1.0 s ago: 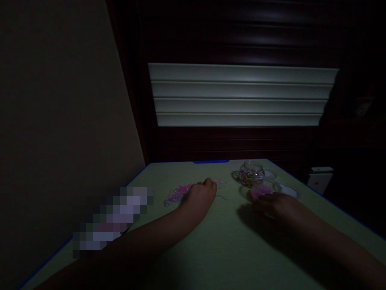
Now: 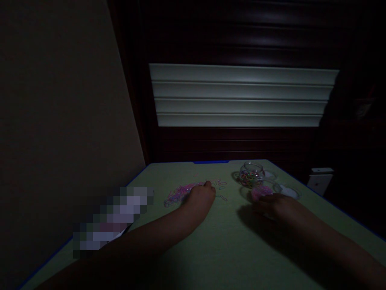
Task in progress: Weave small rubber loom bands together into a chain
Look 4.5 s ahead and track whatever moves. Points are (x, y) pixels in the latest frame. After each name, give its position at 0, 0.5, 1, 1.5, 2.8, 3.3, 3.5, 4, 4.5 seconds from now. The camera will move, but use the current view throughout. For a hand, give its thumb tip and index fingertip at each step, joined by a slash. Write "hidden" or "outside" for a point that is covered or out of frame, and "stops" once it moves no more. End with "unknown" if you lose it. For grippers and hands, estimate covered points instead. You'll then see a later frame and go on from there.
small pink loom band: hidden hidden hidden hidden hidden (236, 204) (238, 207) (241, 208) (245, 210)
left hand: (204, 196)/(208, 193) (200, 195)/(202, 192) (203, 195)/(204, 195) (204, 195)/(206, 195) (212, 196)/(214, 196) (226, 211)/(229, 214) (232, 215)/(234, 218) (236, 216)/(236, 218) (241, 218)/(239, 220)
right hand: (259, 214)/(260, 221) (257, 214)/(260, 221) (257, 214)/(260, 221) (258, 215)/(259, 221) (258, 213)/(259, 220) (260, 209)/(257, 211) (260, 207)/(256, 208) (258, 212)/(254, 216) (255, 219)/(252, 221)

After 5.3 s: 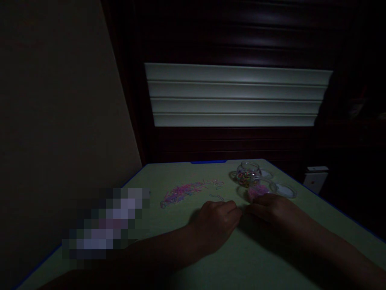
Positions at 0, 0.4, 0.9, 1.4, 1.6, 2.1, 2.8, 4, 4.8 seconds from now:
small pink loom band: (243, 209) (246, 206) (249, 196) (262, 186) (262, 187) (261, 188) hidden hidden hidden
left hand: (239, 218)/(236, 221) (238, 219)/(234, 222) (237, 219)/(234, 223) (235, 220)/(232, 223) (235, 220)/(232, 223) (235, 220)/(232, 223) (237, 218)/(233, 222) (211, 199)/(217, 199) (213, 202)/(218, 202)
right hand: (254, 215)/(253, 222) (255, 212)/(256, 221) (257, 200)/(254, 202) (271, 191)/(268, 190) (270, 191)/(270, 195) (270, 192)/(268, 194) (257, 211)/(257, 220) stops

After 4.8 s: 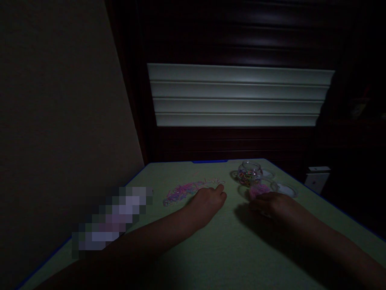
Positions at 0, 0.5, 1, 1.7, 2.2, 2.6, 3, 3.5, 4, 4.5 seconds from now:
small pink loom band: hidden (231, 194) (239, 202) (244, 204) (246, 204) (249, 201) (258, 187) (265, 186) (265, 187) hidden
left hand: (214, 201)/(219, 201) (226, 203)/(226, 203) (235, 211)/(234, 212) (237, 213)/(238, 214) (237, 214)/(239, 214) (237, 213)/(238, 214) stops
right hand: (256, 212)/(257, 219) (255, 212)/(257, 219) (257, 209)/(256, 216) (253, 212)/(252, 218) (256, 211)/(255, 218) (259, 205)/(257, 213) (265, 193)/(263, 194) (274, 191)/(272, 194) (273, 192)/(270, 193) (265, 194)/(261, 195)

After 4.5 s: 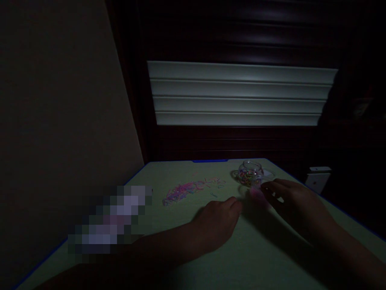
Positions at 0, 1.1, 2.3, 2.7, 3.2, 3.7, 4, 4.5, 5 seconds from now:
small pink loom band: hidden hidden hidden hidden (239, 204) (244, 205) (246, 205) (248, 204) (255, 190)
left hand: (237, 214)/(237, 216) (210, 195)/(214, 197) (208, 196)/(213, 195) (222, 202)/(223, 205) (235, 212)/(234, 214) (240, 215)/(237, 218) stops
right hand: (267, 193)/(263, 194) (259, 210)/(257, 216) (258, 211)/(259, 218) (258, 210)/(259, 216) (258, 208)/(256, 214) (259, 211)/(256, 218) (258, 213)/(259, 219) (260, 212)/(259, 220) (264, 197)/(261, 199)

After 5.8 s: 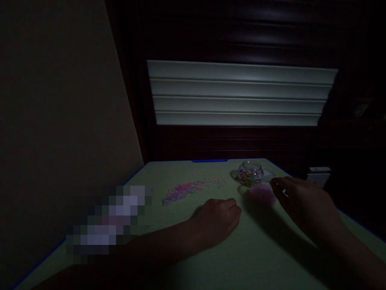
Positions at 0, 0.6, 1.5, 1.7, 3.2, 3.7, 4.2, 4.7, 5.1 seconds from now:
right hand: (278, 188)/(273, 188) (277, 188)/(271, 187) (260, 206)/(255, 212) (262, 209)/(260, 216) (259, 210)/(256, 215) stops

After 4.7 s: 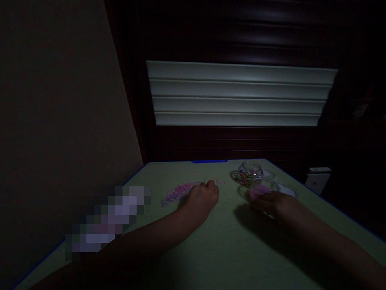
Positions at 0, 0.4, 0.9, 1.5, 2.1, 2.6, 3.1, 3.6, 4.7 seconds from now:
small pink loom band: hidden (234, 200) (240, 206) (242, 207) (243, 208) (249, 204) (256, 190) (268, 181) hidden
left hand: (206, 195)/(211, 193) (230, 203)/(233, 205) (239, 211)/(239, 213) (239, 216)/(241, 219) (239, 218)/(242, 218) (239, 218)/(241, 219) (239, 218)/(241, 221) (238, 217)/(240, 221) (235, 212)/(238, 215)
right hand: (258, 212)/(256, 217) (258, 211)/(254, 215) (259, 211)/(257, 217) (257, 214)/(250, 215) (257, 216)/(253, 220) (259, 212)/(255, 217) (264, 196)/(260, 196) (277, 187)/(273, 184) (259, 199)/(252, 197)

